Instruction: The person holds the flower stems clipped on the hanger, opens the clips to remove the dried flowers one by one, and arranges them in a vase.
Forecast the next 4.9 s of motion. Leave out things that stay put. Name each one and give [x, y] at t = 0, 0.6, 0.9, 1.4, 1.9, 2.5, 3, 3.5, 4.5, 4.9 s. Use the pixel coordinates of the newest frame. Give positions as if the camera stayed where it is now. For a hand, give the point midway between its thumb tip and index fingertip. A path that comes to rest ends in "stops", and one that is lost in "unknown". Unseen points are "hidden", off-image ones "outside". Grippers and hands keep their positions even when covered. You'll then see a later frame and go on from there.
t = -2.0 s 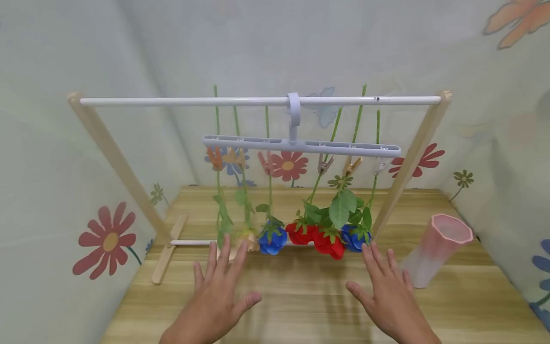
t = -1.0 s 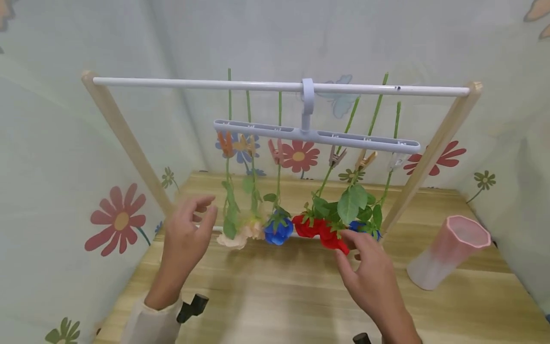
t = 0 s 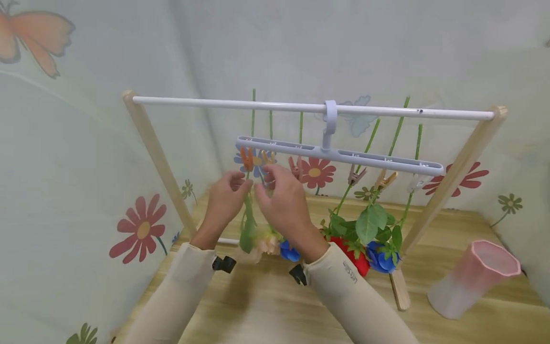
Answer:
pale peach rose: [249, 220] [249, 223] [250, 225] [249, 233] [251, 236] [250, 241] [246, 242] [244, 243] [241, 237] [240, 239]
orange clip: [247, 159] [247, 159] [247, 160] [243, 161] [243, 159] [245, 165] [245, 168] [245, 169] [241, 166] [237, 157]
left hand: [244, 176] [244, 179] [245, 181] [241, 183] [243, 185] [242, 188] [242, 188] [242, 191] [232, 191] [227, 198]
right hand: [255, 175] [244, 168] [243, 167] [239, 166] [239, 161] stops

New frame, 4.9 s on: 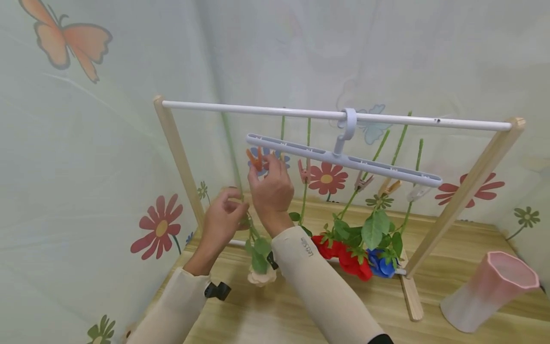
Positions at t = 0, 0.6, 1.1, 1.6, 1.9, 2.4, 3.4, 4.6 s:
pale peach rose: [255, 239] [242, 248] [235, 258] [241, 236] [260, 229] [247, 239] [246, 228] [309, 200]
orange clip: [256, 160] [261, 155] [275, 146] stops
left hand: [243, 199] [234, 213] [237, 226] [255, 225] [268, 223] [279, 223] [292, 219] [310, 226]
right hand: [254, 162] [258, 164] [245, 191] [264, 210] [279, 212] [290, 215] [306, 217] [359, 218]

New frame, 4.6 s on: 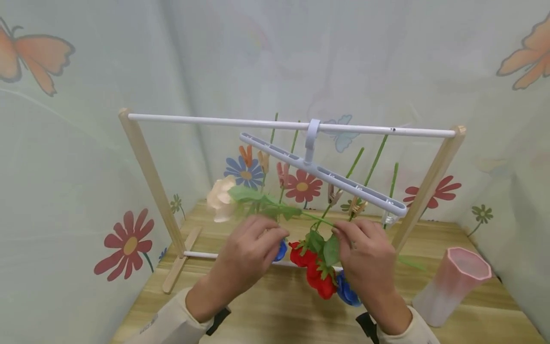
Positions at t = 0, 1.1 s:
pale peach rose: [279, 208] [465, 166]
left hand: [280, 234] [253, 181]
right hand: [328, 224] [451, 201]

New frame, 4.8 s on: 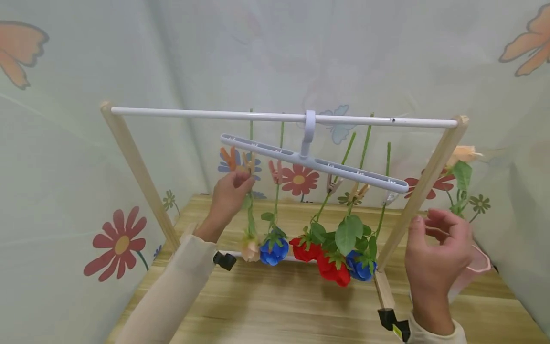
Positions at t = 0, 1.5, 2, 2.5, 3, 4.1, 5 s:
peach rose with side bud: [250, 216] [252, 222] [253, 229] [255, 236] [255, 237] [256, 244] [250, 247]
pale yellow clip: [249, 162] [249, 162] [249, 162] [247, 170] [245, 170] [240, 170] [242, 174]
left hand: [248, 180] [249, 184] [247, 185] [248, 188] [247, 189] [247, 189] [249, 195]
right hand: [414, 212] [253, 181] [244, 176] [244, 173] stops

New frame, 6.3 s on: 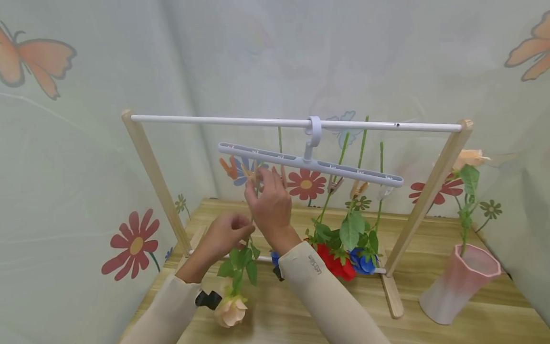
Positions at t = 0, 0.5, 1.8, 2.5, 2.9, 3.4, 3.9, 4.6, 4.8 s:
peach rose with side bud: [242, 261] [237, 269] [231, 261] [220, 244] [219, 237] [219, 226] [232, 205] [286, 177] [311, 176]
pale yellow clip: [250, 175] [251, 171] [256, 159] stops
left hand: [250, 225] [246, 237] [243, 239] [252, 230] [258, 227] [261, 225] [268, 228] [264, 213] [264, 204]
right hand: [250, 176] [249, 178] [251, 203] [258, 224] [264, 222] [268, 221] [278, 215] [320, 203] [336, 204]

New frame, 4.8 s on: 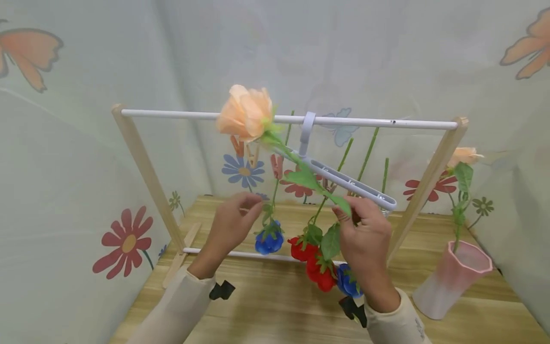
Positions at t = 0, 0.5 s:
peach rose with side bud: [306, 174] [391, 155]
left hand: [258, 202] [267, 187]
right hand: [330, 202] [384, 200]

